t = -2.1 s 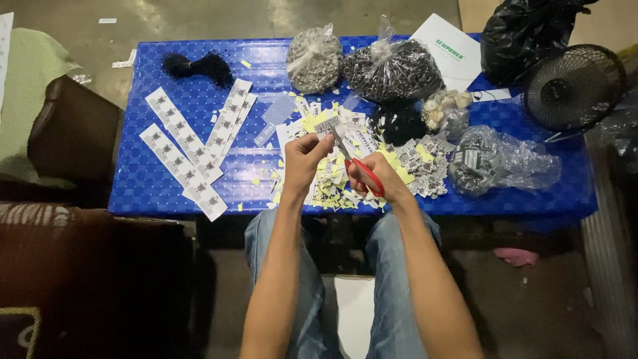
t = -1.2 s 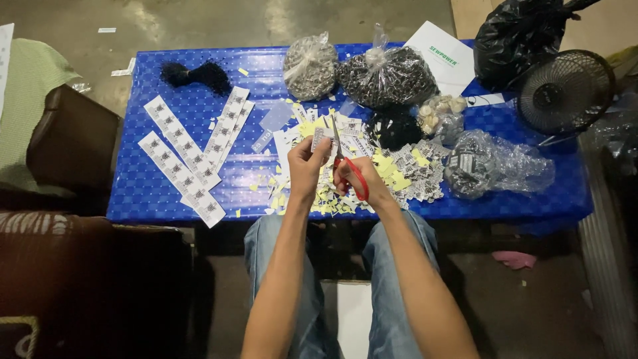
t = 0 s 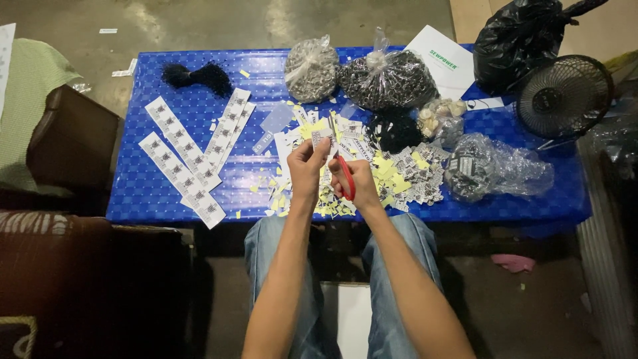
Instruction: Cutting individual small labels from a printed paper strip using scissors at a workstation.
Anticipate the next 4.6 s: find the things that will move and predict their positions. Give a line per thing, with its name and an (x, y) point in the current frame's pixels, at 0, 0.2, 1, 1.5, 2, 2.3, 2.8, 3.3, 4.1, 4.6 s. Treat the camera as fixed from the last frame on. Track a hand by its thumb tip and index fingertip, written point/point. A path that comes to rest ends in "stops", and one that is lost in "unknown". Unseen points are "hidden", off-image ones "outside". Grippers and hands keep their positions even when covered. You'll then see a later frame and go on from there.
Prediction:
red-handled scissors: (338, 158) (349, 154) (374, 141) (346, 162) (347, 163) (346, 163) (348, 161) (348, 161) (340, 159) (338, 160)
small printed paper label: (322, 140) (323, 139) (342, 137) (330, 134) (333, 135) (333, 135) (331, 134) (330, 133) (326, 134) (324, 136)
left hand: (328, 139)/(328, 148) (328, 138)/(330, 146) (340, 142)/(342, 155) (328, 139)/(334, 147) (331, 143)/(334, 150) (329, 145)/(332, 150) (331, 141)/(334, 147) (329, 143)/(331, 148) stops
right hand: (326, 158)/(334, 184) (333, 149)/(336, 177) (350, 146)/(352, 155) (326, 168)/(336, 183) (331, 168)/(340, 185) (336, 170)/(341, 185) (334, 167)/(343, 187) (334, 167)/(346, 188) (331, 164)/(335, 187) (330, 162)/(337, 188)

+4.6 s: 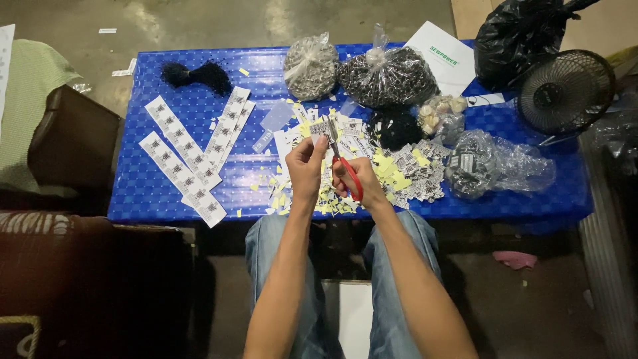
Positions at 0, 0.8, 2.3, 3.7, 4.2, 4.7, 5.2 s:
small printed paper label: (323, 134) (324, 134) (322, 138) (330, 144) (333, 143) (334, 142) (321, 148)

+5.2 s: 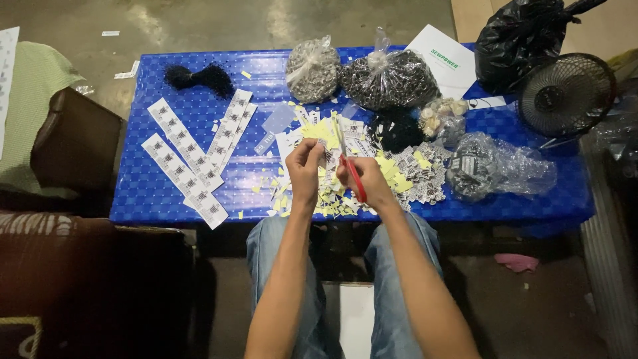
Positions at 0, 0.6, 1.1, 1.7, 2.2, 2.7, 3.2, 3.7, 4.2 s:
red-handled scissors: (346, 158) (349, 167) (349, 167) (346, 164) (346, 164) stops
small printed paper label: (322, 151) (331, 156) (331, 156) (337, 153) (333, 153) stops
left hand: (321, 143)/(327, 147) (335, 146)/(338, 149) (336, 147)/(340, 149) (334, 144)/(337, 148) (333, 144)/(336, 149) (332, 144)/(336, 149) (335, 146)/(339, 151) (337, 150)/(338, 155) (340, 148)/(341, 154)
right hand: (330, 166)/(339, 181) (333, 176)/(349, 191) (334, 175)/(349, 192) (336, 172)/(339, 190) (337, 170)/(346, 190) (335, 170)/(348, 191) (342, 169)/(352, 192) (346, 173)/(358, 196) (343, 172)/(352, 192)

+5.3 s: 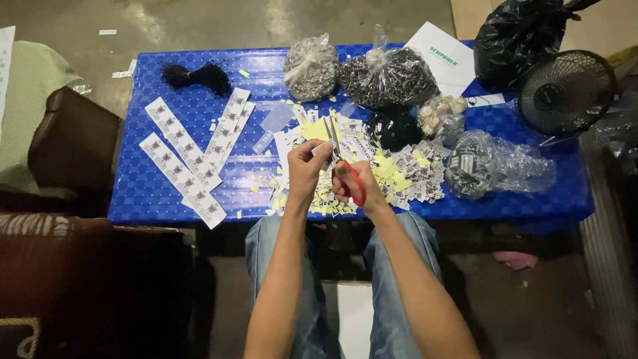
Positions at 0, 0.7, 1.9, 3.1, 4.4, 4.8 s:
red-handled scissors: (339, 161) (371, 143) (349, 160) (352, 161) (341, 156) (350, 156)
small printed paper label: (324, 152) (340, 152) (329, 136) (327, 135) (323, 135) (331, 137)
left hand: (332, 143)/(334, 147) (350, 155)/(342, 137) (337, 139)/(340, 150) (336, 142)/(337, 153) (332, 141)/(331, 155) (338, 143)/(337, 157)
right hand: (335, 158)/(337, 190) (347, 156)/(353, 167) (335, 165)/(343, 183) (337, 164)/(349, 188) (335, 154)/(331, 183) (343, 156)/(340, 182)

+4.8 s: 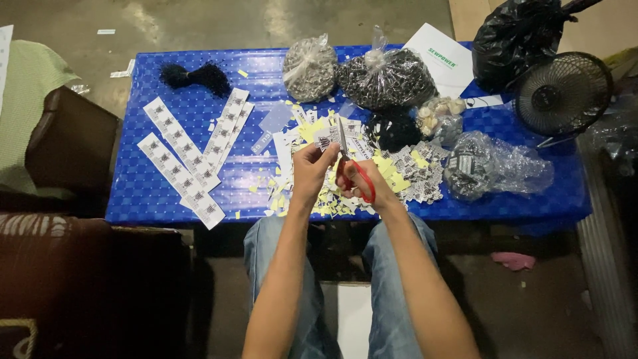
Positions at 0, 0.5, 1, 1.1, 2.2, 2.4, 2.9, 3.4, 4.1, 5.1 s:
red-handled scissors: (347, 159) (342, 158) (346, 156) (346, 156) (346, 163) (346, 164) (347, 164) (348, 165) (344, 165) (364, 144)
small printed paper label: (328, 140) (325, 140) (328, 139) (328, 138) (327, 131) (325, 130) (331, 131) (332, 135) (320, 126) (340, 145)
left hand: (336, 145)/(334, 160) (333, 144)/(332, 157) (339, 144)/(336, 155) (336, 145)/(334, 156) (327, 137)/(333, 145) (323, 136)/(330, 144) (332, 139)/(332, 145) (331, 140)/(331, 147) (316, 135)/(322, 142) (337, 146)/(340, 158)
right hand: (340, 158)/(337, 184) (337, 155)/(333, 185) (339, 155)/(336, 184) (339, 156)/(337, 184) (335, 163)/(345, 189) (332, 165)/(340, 190) (335, 167)/(343, 189) (338, 167)/(348, 192) (329, 175)/(343, 190) (340, 157)/(344, 168)

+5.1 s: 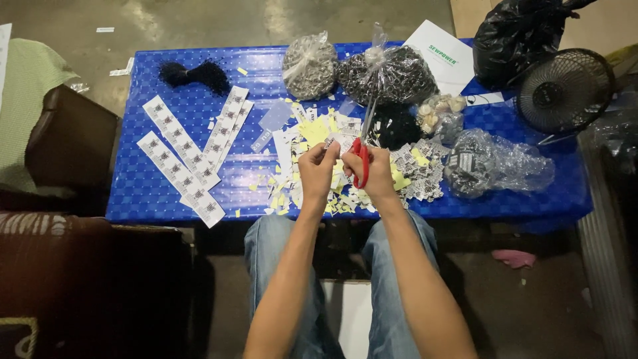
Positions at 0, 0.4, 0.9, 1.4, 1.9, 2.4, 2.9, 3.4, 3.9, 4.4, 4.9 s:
red-handled scissors: (363, 143) (361, 141) (369, 139) (365, 140) (339, 158) (345, 156) stops
small printed paper label: (339, 144) (340, 146) (325, 138) (339, 137) (322, 138) (328, 140) (330, 141) (327, 142) (326, 141) (330, 142) (333, 144)
left hand: (336, 145)/(339, 157) (335, 148)/(340, 158) (329, 140)/(335, 151) (339, 139)/(342, 151) (327, 138)/(328, 147) (334, 139)/(337, 145) (337, 141)/(340, 149) (336, 144)/(333, 156) (336, 144)/(333, 154) (336, 142)/(335, 158) (344, 145)/(342, 159)
right hand: (339, 156)/(343, 167) (338, 154)/(342, 166) (346, 149)/(351, 161) (338, 148)/(338, 157) (324, 165)/(329, 179) (331, 156)/(335, 183) (332, 154)/(335, 184) (340, 162)/(342, 185) (344, 158)/(339, 189) (342, 147)/(331, 178) (346, 147)/(331, 180)

